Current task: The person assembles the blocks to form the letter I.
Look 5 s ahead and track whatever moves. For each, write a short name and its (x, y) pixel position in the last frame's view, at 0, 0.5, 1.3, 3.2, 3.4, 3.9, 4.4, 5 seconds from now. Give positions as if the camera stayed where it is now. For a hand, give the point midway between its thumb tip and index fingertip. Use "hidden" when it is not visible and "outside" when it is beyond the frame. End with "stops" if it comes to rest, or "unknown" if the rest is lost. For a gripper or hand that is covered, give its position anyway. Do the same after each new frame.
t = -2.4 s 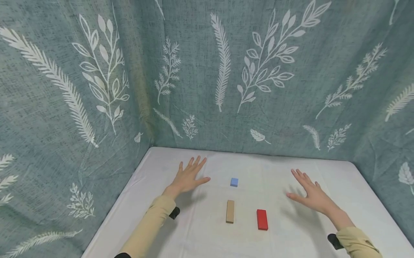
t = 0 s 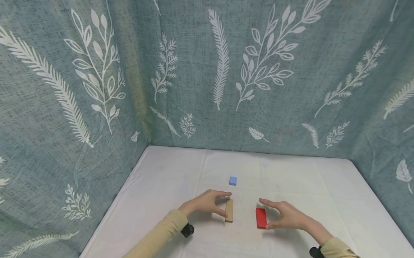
red rectangular block: (261, 218) (261, 218) (262, 218) (261, 210) (260, 211) (258, 216) (256, 220) (255, 225)
right hand: (252, 211) (252, 213) (251, 215) (252, 209) (251, 210) (249, 214) (246, 218) (246, 222)

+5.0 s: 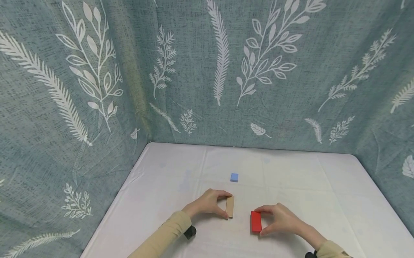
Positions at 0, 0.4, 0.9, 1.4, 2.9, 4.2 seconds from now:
right hand: (247, 219) (246, 219) (246, 220) (246, 219) (249, 211) (246, 219)

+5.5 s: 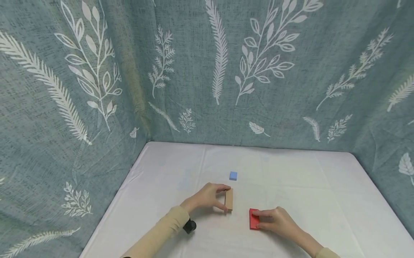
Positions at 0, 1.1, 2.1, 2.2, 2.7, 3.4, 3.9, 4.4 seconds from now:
long natural wood block: (229, 199) (237, 186) (247, 185) (249, 185) (254, 186) (256, 192) (255, 194) (255, 197)
left hand: (221, 197) (228, 184) (239, 183) (240, 183) (245, 184) (247, 189) (246, 192) (246, 194)

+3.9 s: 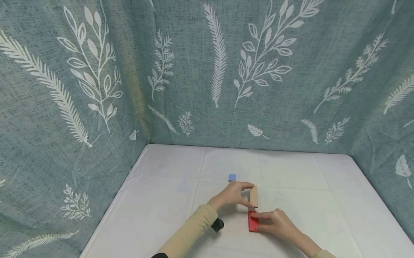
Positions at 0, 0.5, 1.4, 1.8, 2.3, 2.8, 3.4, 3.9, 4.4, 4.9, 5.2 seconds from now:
right hand: (245, 219) (244, 219) (245, 218) (245, 218) (244, 219) (244, 219) (244, 218) (244, 218) (244, 210) stops

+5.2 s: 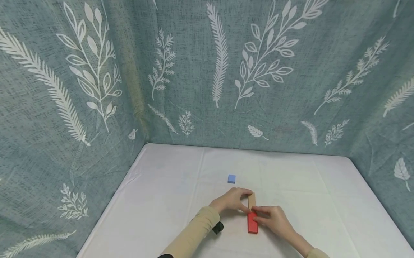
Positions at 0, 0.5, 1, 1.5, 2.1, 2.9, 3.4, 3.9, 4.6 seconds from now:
left hand: (242, 200) (243, 200) (243, 198) (239, 183) (231, 169) (225, 169) (224, 171) (223, 174) (222, 175)

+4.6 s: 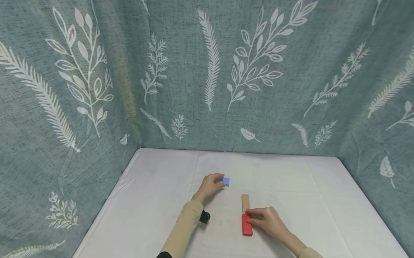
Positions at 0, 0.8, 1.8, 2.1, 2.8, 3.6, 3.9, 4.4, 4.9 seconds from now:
small blue square block: (226, 182) (226, 182) (225, 182) (226, 182) (224, 178) (230, 165) (234, 165) (242, 166) (244, 172)
left hand: (216, 178) (216, 179) (216, 180) (215, 180) (214, 176) (219, 163) (223, 162) (231, 164) (233, 169)

